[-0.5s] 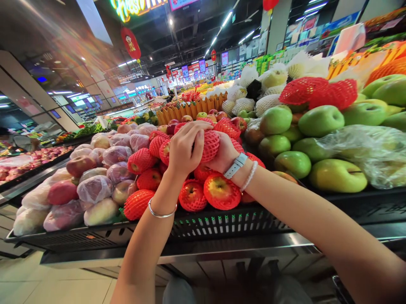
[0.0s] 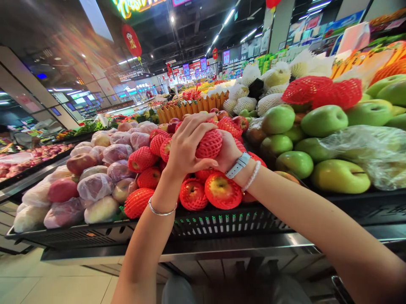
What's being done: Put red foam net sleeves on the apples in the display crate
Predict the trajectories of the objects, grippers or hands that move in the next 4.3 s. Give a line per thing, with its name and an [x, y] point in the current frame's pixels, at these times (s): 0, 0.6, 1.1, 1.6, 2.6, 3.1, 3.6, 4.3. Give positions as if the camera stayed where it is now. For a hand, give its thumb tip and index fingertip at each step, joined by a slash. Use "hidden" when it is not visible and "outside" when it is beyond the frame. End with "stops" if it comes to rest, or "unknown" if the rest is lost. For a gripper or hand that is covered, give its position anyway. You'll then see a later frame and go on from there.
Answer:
apple in red foam net: [208, 144] [207, 144] [209, 145] [208, 145] [208, 146] [206, 144] [207, 144] [210, 117]
left hand: [220, 166]/[220, 132] [216, 143]/[221, 133] [211, 140]/[222, 134] [209, 142]/[220, 134] [205, 144]/[220, 134] [204, 144]/[220, 126] [202, 148]/[223, 116] [224, 138]/[198, 114]

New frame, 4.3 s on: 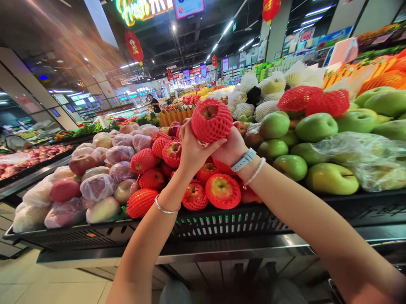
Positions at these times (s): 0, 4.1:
apple in red foam net: [211, 122] [231, 158]
left hand: [224, 141]/[200, 118] [231, 155]/[229, 144]
right hand: [213, 112]/[199, 117] [272, 105]/[278, 99]

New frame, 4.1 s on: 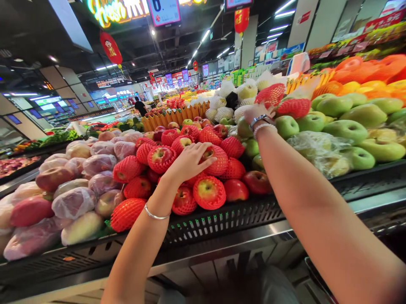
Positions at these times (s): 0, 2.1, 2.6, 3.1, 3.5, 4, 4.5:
apple in red foam net: [214, 160] [207, 166] stops
red foam net sleeve: [271, 95] [185, 142] [185, 129] [193, 138] [192, 137] [188, 131] [176, 125]
red apple: [256, 182] [256, 182] [256, 182] [252, 181] [253, 181] [232, 117] [198, 122]
left hand: [214, 158]/[212, 147] [186, 145]/[185, 139] [183, 141]/[186, 137] [184, 142]/[184, 147] [182, 141]/[184, 147] [178, 138]/[183, 142] [157, 124]/[165, 123]
right hand: [246, 110]/[251, 105] [192, 151]/[189, 152] [224, 104]/[217, 111] [248, 190]/[247, 175] [252, 192]/[249, 176] [235, 114]/[234, 106] [204, 112]/[200, 117]

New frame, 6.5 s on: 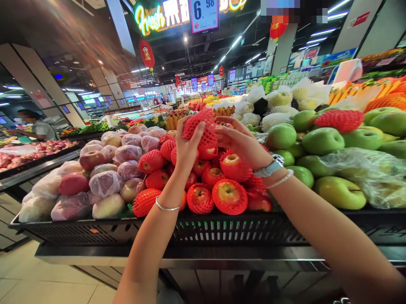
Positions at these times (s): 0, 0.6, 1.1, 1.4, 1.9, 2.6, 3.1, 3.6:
red foam net sleeve: [200, 129] [214, 128] [222, 123] [223, 123] [222, 131] [236, 138] [235, 148] [232, 150]
red apple: [202, 132] [221, 131] [230, 125] [235, 126] [224, 133] [240, 140] [242, 147] [237, 149]
left hand: [203, 123]/[196, 120] [193, 126]/[217, 117] [209, 154]/[176, 102] [240, 145]/[212, 102] [231, 148]/[206, 109] [244, 163]/[227, 119] [241, 168]/[230, 127] [240, 165]/[233, 129]
right hand: [221, 127]/[218, 119] [205, 151]/[212, 119] [207, 145]/[225, 114] [208, 144]/[220, 107] [236, 120]/[218, 111] [260, 111]/[229, 110] [255, 127]/[226, 129] [238, 131]/[220, 124]

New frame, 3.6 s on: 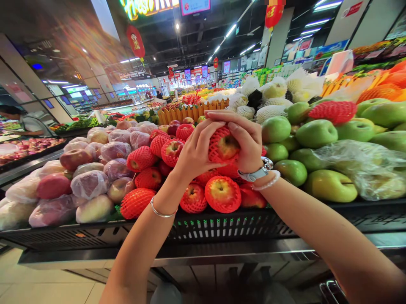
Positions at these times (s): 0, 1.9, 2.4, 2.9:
red foam net sleeve: [223, 146] [213, 135] [223, 141] [222, 140]
red apple: [226, 146] [213, 138] [223, 143] [223, 142]
left hand: [233, 162]/[224, 123] [221, 142]/[231, 128] [242, 156]/[239, 134] [239, 154]/[236, 130]
right hand: [229, 125]/[209, 117] [225, 113]/[210, 126] unknown

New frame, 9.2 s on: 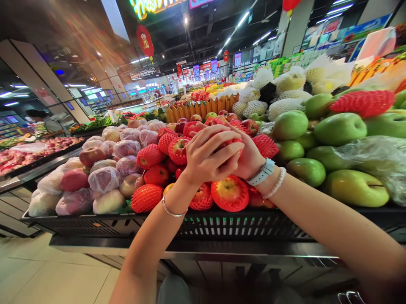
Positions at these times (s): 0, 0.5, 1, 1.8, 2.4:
left hand: [236, 151]/[244, 149] [241, 151]/[250, 148] [232, 149]/[243, 143] [239, 156]/[243, 150] [240, 158]/[244, 151]

